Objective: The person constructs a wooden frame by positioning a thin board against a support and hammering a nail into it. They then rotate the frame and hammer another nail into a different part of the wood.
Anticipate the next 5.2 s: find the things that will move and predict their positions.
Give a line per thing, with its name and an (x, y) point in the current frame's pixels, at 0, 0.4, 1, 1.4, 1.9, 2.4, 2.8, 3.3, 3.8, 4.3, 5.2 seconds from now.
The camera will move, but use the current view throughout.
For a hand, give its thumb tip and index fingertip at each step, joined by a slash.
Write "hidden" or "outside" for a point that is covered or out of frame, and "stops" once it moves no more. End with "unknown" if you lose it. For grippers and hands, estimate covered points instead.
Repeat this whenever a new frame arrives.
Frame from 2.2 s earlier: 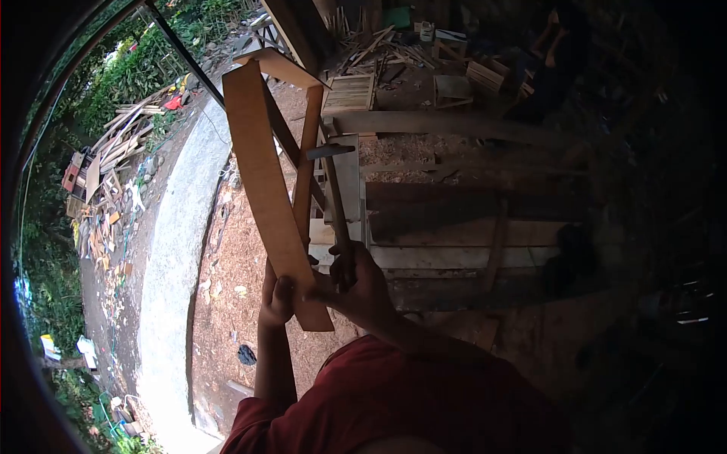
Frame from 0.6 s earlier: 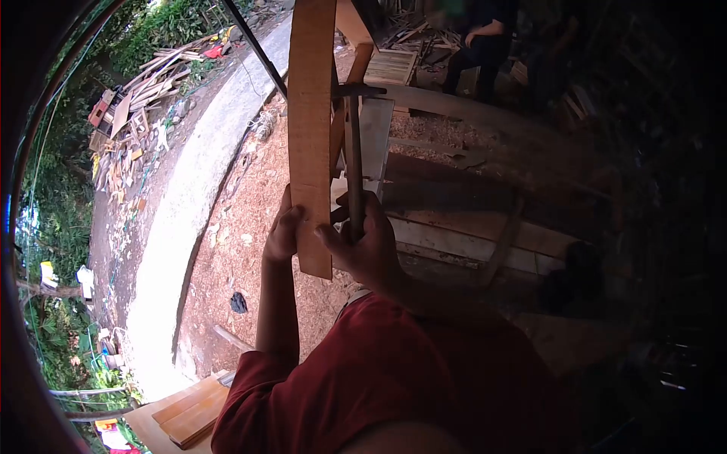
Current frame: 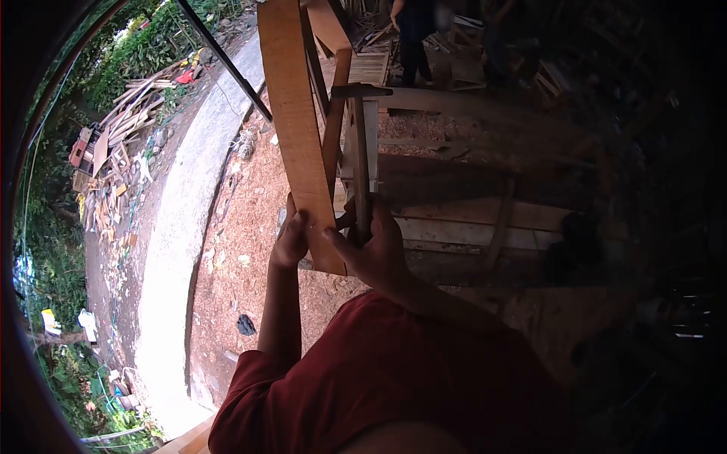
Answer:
wooden frame with thin boards: (302, 131) (307, 131) (274, 146) (265, 197) (275, 201) (270, 150) (299, 130) (306, 132) (312, 134) (315, 138) (320, 133)
hammer with wooden handle: (360, 153) (369, 157) (368, 166) (358, 167) (361, 168) (379, 160) (375, 164) (376, 167) (383, 170) (396, 166) (400, 161)
left hand: (297, 213)/(311, 183) (294, 212)/(311, 183) (296, 216)/(313, 187) (288, 213)/(300, 190) (289, 210)/(318, 189) (304, 219)/(319, 186) (298, 212)/(311, 186) (298, 207)/(310, 180) (298, 208)/(316, 184) (299, 210)/(314, 187) (314, 209)/(330, 184)
right hand: (328, 233)/(349, 212) (329, 234)/(351, 214) (323, 237)/(351, 214) (330, 240)/(345, 210) (336, 239)/(360, 211) (335, 228)/(362, 212) (330, 225)/(357, 212) (328, 225)/(356, 218) (331, 227)/(359, 219) (340, 229)/(368, 215) (345, 227)/(374, 212)

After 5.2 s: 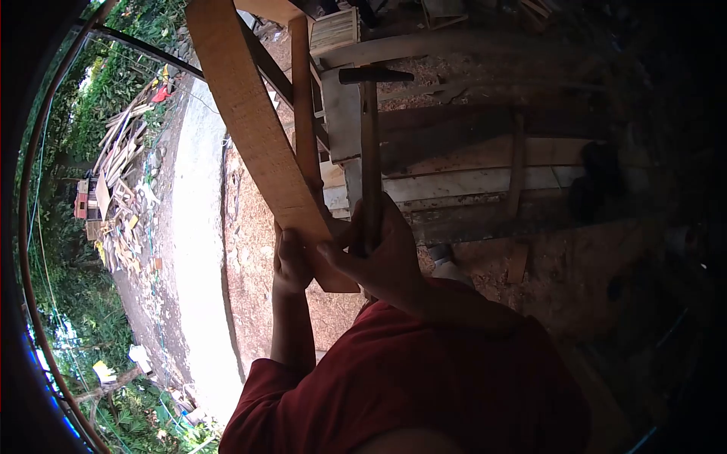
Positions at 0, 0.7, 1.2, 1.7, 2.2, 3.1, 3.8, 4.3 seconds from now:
wooden frame with thin boards: (264, 142) (265, 144) (276, 144) (307, 135) (295, 134) (282, 132) (276, 138) (282, 138)
hammer with wooden handle: (370, 148) (368, 151) (374, 163) (400, 156) (389, 159) (369, 173) (363, 179) (363, 176)
left hand: (285, 232)/(301, 190) (287, 230)/(301, 194) (281, 231)/(304, 194) (308, 221)/(323, 185) (302, 227)/(322, 189) (297, 230)/(307, 188) (294, 236)/(299, 188) (296, 231)/(301, 186)
right hand: (322, 249)/(353, 220) (322, 246)/(353, 220) (325, 247)/(355, 224) (345, 246)/(373, 222) (335, 252)/(364, 226) (320, 251)/(352, 233) (317, 251)/(347, 223) (316, 249)/(346, 225)

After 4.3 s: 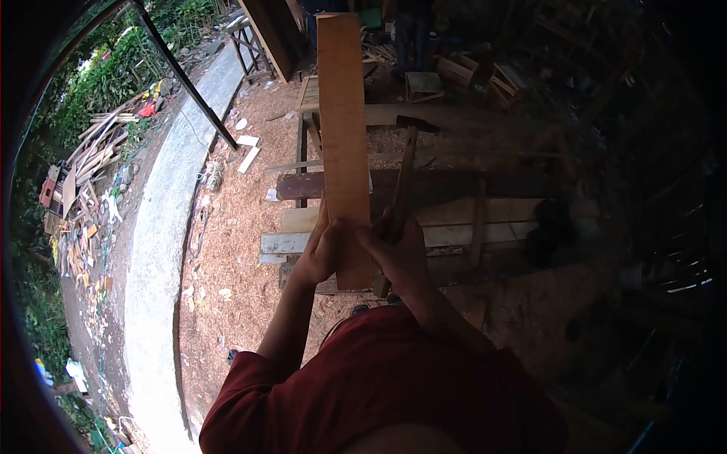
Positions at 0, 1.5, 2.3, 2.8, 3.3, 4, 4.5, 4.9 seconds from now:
hammer with wooden handle: (404, 179) (401, 182) (406, 182) (392, 257) (389, 270) (406, 276) (419, 262) (392, 188)
right hand: (359, 232)/(382, 217) (359, 234)/(381, 217) (374, 233)/(391, 224) (411, 299)/(409, 289) (409, 306)/(408, 292) (414, 310)/(413, 296) (413, 305)/(411, 296) (369, 240)/(376, 233)

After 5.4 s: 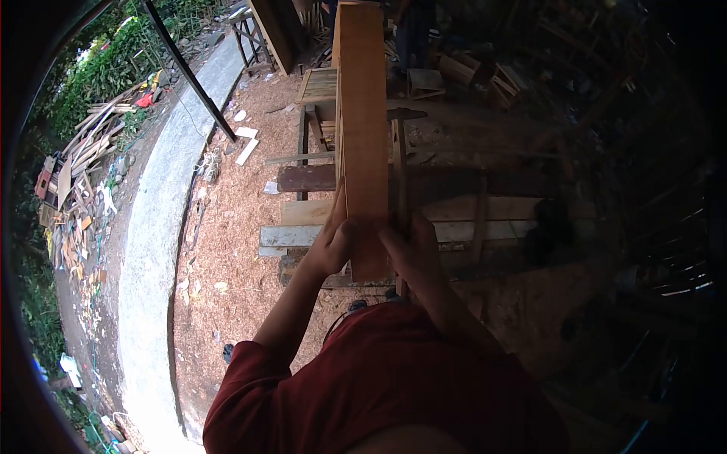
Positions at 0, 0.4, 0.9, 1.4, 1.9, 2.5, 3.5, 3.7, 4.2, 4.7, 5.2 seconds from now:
wooden frame with thin boards: (363, 136) (363, 134) (360, 124) (342, 129) (351, 140) (376, 141) (380, 142) (377, 145) (375, 148) (373, 149) (369, 147)
hammer with wooden handle: (401, 176) (397, 173) (396, 184) (382, 190) (389, 192) (430, 186) (421, 261) (416, 266) (412, 271) (423, 270) (411, 268)
left hand: (353, 219)/(349, 178) (353, 217)/(346, 178) (352, 217)/(355, 178) (338, 217)/(345, 178) (346, 219)/(349, 180) (365, 214)/(361, 180) (369, 214)/(364, 179) (366, 211)/(359, 176) (367, 215)/(369, 182) (367, 219)/(362, 177) (362, 216)/(355, 175)
right hand: (378, 226)/(389, 232) (377, 223)/(385, 228) (376, 221)/(380, 223) (361, 221)/(366, 224) (369, 222)/(375, 232) (427, 232)/(421, 233) (441, 314)/(439, 276) (439, 316)/(441, 277) (437, 323)/(439, 280) (437, 325)/(441, 283) (428, 322)/(429, 279)

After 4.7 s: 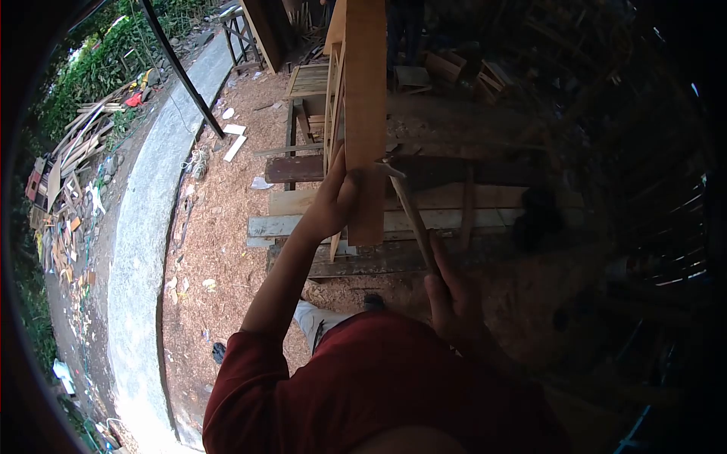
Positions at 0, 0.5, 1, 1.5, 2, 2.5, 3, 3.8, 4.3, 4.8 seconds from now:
hammer with wooden handle: (415, 219) (402, 220) (405, 221) (407, 219) (395, 224) (394, 224) (412, 220) (410, 220) (398, 222) (392, 224)
left hand: (356, 176)/(351, 137) (352, 174)/(344, 136) (355, 174)/(349, 141) (350, 176)/(344, 143) (346, 175)/(335, 140) (350, 175)/(347, 142) stops
right hand: (433, 279)/(434, 230) (423, 278)/(421, 230) (426, 278)/(429, 231) (423, 278)/(424, 233) (419, 279)/(417, 235) (424, 280)/(426, 233) (425, 277)/(431, 231) (422, 280)/(426, 234) (419, 279)/(419, 234) (417, 278)/(416, 233)

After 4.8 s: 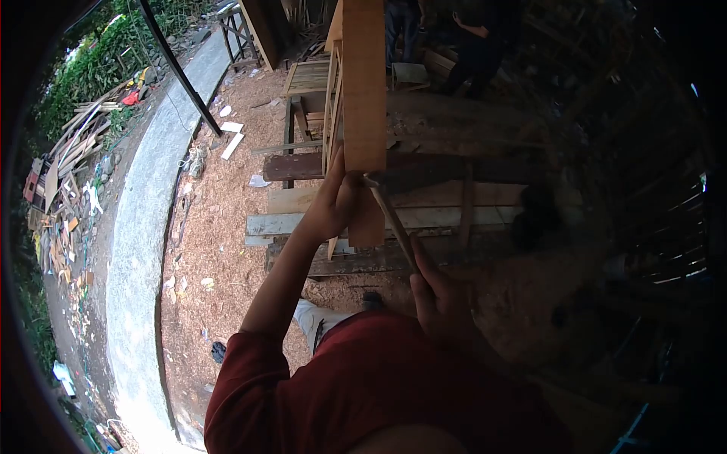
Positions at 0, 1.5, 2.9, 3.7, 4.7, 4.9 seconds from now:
wooden frame with thin boards: (361, 109) (354, 110) (345, 114) (343, 112) (339, 111) (338, 110)
hammer with wooden handle: (395, 226) (402, 144) (393, 224) (373, 228) (382, 226) (369, 227)
left hand: (353, 176)/(346, 141) (345, 183)/(338, 140) (338, 186)/(333, 142) (333, 186)/(325, 145) stops
right hand: (421, 281)/(420, 235) (378, 189)/(387, 185) (402, 288)/(402, 243) (393, 288)/(391, 244) stops

